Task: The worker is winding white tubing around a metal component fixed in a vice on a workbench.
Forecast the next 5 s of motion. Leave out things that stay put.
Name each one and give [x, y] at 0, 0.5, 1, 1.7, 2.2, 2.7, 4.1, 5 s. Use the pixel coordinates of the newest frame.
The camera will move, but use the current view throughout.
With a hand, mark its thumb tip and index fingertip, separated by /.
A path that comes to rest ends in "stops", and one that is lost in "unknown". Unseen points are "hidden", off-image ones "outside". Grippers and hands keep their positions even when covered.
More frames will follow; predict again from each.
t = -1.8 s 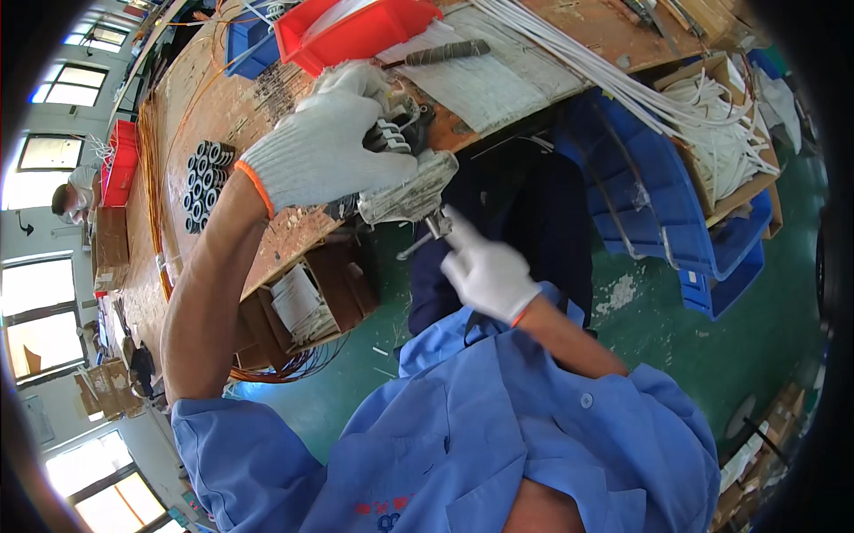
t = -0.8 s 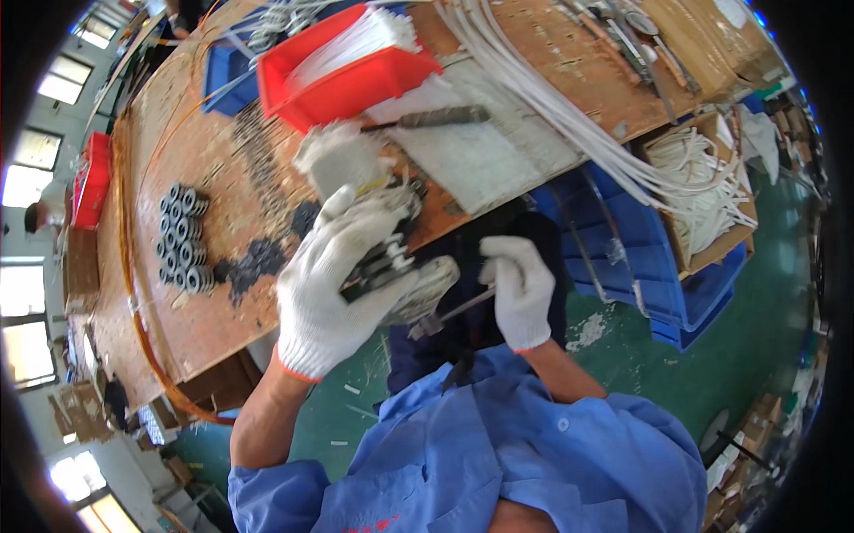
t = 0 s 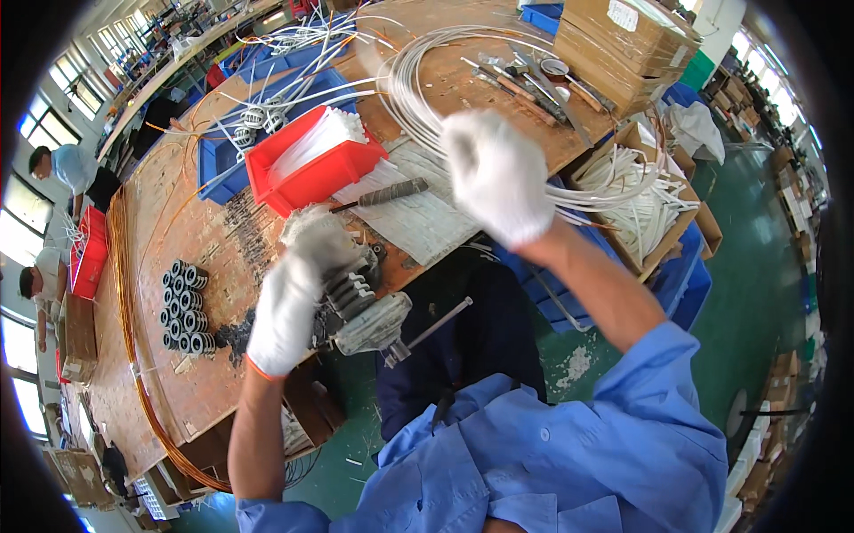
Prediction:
white-sleeved copper wire: [416, 109] [437, 416] [384, 403] [321, 352] [320, 351] [322, 354] [320, 355] [411, 353]
left hand: [299, 249]/[343, 238] [207, 282]/[225, 280] [264, 268]/[255, 256] [276, 246]/[249, 238] [274, 245]/[248, 237] [273, 244]/[251, 238] [267, 244]/[257, 244] [371, 364]/[379, 343]
right hand: [450, 137]/[450, 134] [467, 421]/[460, 415] [405, 408]/[402, 419] [327, 360]/[324, 370] [327, 361]/[324, 371] [328, 362]/[326, 371] [334, 365]/[330, 372] [433, 348]/[405, 367]

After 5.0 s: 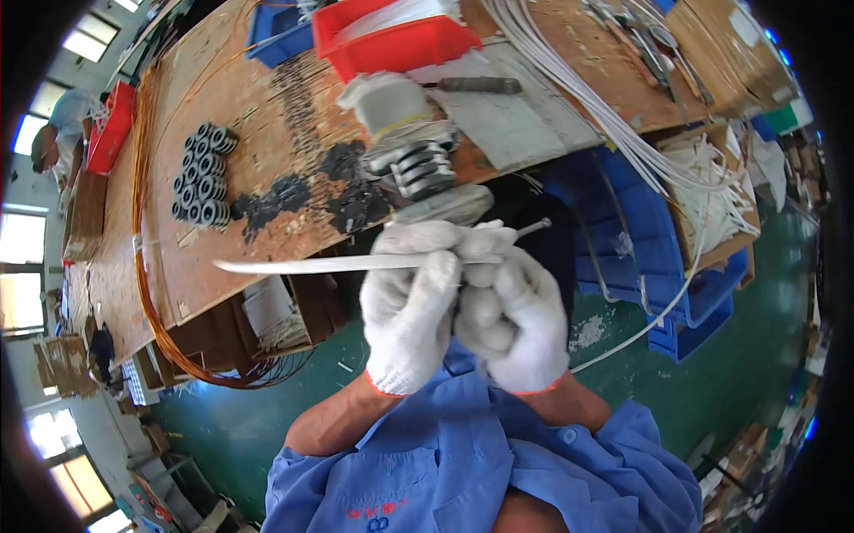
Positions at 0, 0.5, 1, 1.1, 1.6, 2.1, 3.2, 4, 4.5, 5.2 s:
white-sleeved copper wire: [487, 260] [583, 350] [498, 385] [481, 387] [483, 229] [474, 261] [557, 312] [551, 258] [624, 295] [646, 236]
left hand: [439, 261]/[453, 237] [519, 260]/[533, 253] [366, 142]/[397, 112] [365, 146]/[389, 125] [297, 230]/[301, 212] [459, 334]/[436, 342] [454, 214]/[414, 139] [443, 216]/[406, 145] [438, 204]/[398, 143] [426, 204]/[402, 149]
right hand: [512, 262]/[466, 277] [607, 362]/[595, 373] [494, 237]/[462, 243] [472, 219]/[436, 225] [512, 243]/[496, 272] [453, 285]/[451, 294] [684, 334]/[690, 329] [742, 44]/[741, 37] unknown

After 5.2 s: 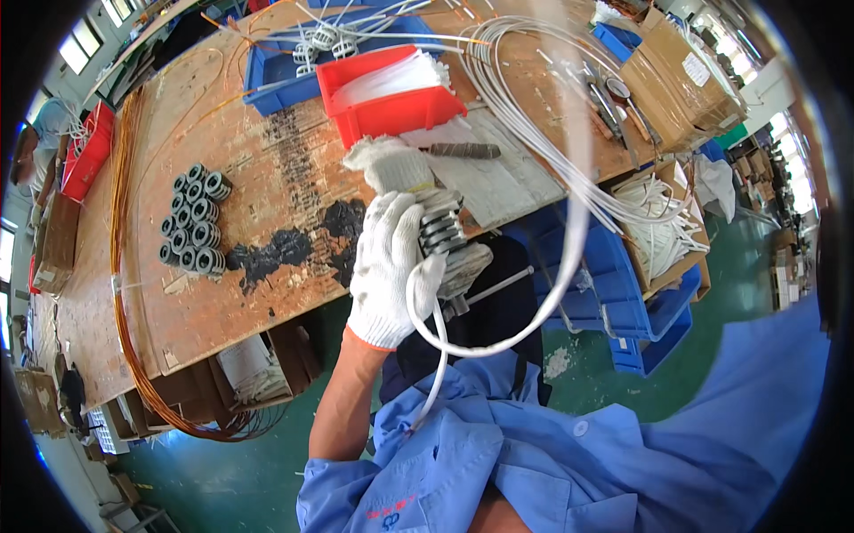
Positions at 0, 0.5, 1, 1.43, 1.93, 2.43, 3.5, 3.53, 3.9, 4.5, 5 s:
white-sleeved copper wire: [610, 269] [636, 151] [494, 123] [562, 129] [180, 456] [160, 117] outside outside [278, 116] [496, 318] [473, 294]
left hand: [435, 256]/[417, 209] [441, 248]/[421, 206] [428, 244]/[416, 205] [427, 242]/[419, 206] [402, 223]/[406, 211] [412, 222]/[417, 209] [424, 223]/[423, 212] [423, 221]/[423, 212] [409, 214]/[411, 202] stops

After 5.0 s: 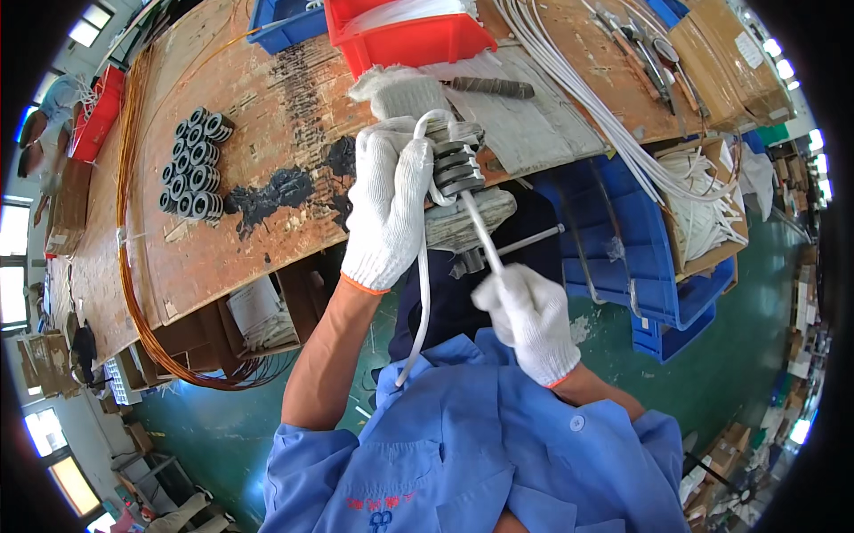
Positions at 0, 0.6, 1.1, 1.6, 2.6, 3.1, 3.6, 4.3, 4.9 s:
white-sleeved copper wire: [491, 253] [481, 246] [543, 332] [499, 140] [188, 131] [390, 10] [570, 293] [547, 351] [626, 398]
left hand: [417, 149]/[424, 147] [471, 215]/[447, 145] [516, 280]/[506, 223] [508, 220]/[478, 259] unknown
right hand: [508, 284]/[490, 306] [489, 261]/[468, 280] [560, 373]/[555, 373] [762, 210]/[753, 202] [320, 82]/[343, 148] [515, 277]/[513, 273] unknown

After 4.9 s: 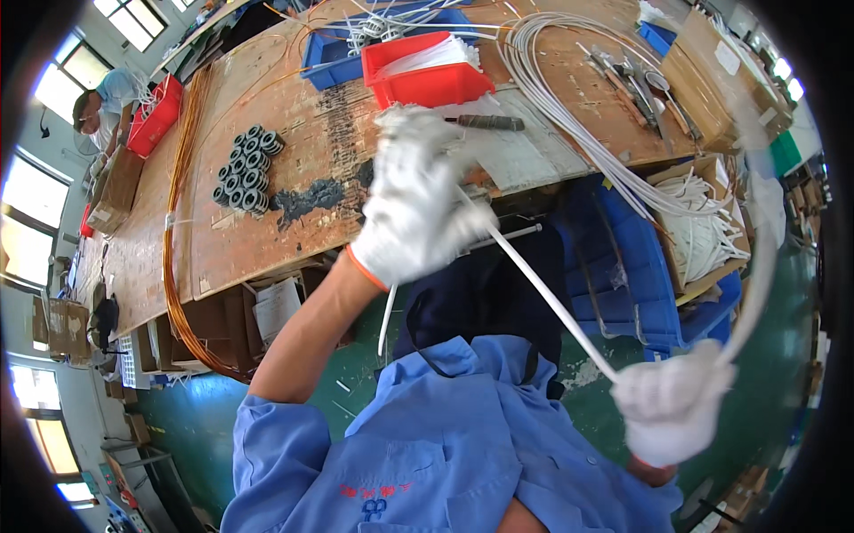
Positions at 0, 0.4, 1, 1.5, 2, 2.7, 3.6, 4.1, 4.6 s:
white-sleeved copper wire: [587, 346] [626, 326] [185, 40] [366, 52] [482, 84] [515, 224] [592, 286] [646, 195] [548, 146]
left hand: [482, 211]/[468, 166] [563, 355]/[526, 324] [246, 18]/[286, 98] outside outside/[442, 14] [459, 164]/[416, 113] [454, 210]/[424, 115] [497, 205]/[511, 166] [550, 57]/outside

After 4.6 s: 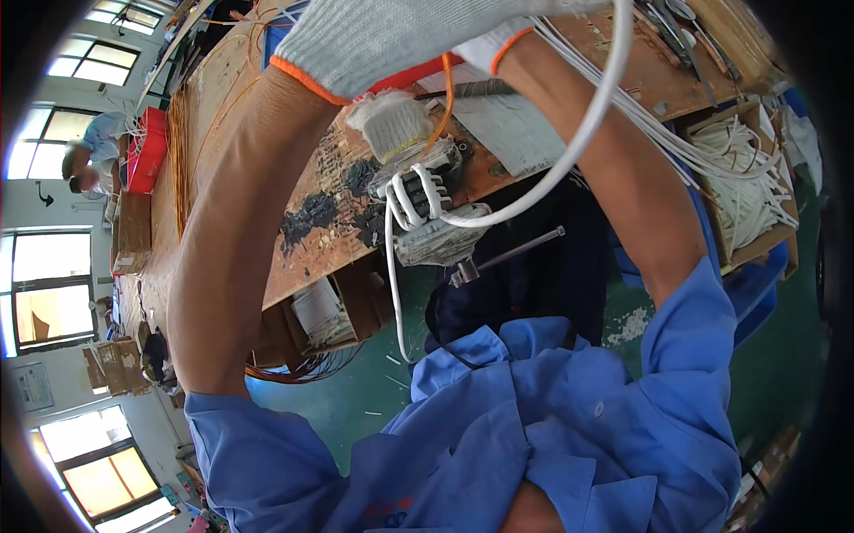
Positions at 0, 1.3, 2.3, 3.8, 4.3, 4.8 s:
white-sleeved copper wire: [580, 140] [507, 181] [561, 315] hidden [419, 221] [426, 219]
stack of dark metal ring cores: [418, 197] [418, 197] [418, 197] hidden [438, 186] [440, 192]
metal vise handle: [514, 252] [514, 252] [514, 252] [426, 303] [469, 276] [524, 266]
left hand: [570, 10]/outside [453, 104]/[445, 94] [462, 216]/[446, 160] unknown
right hand: outside [602, 306]/[591, 326] [676, 289]/[665, 355] [442, 329]/[435, 325] [449, 285]/[445, 264] [510, 266]/[517, 252]

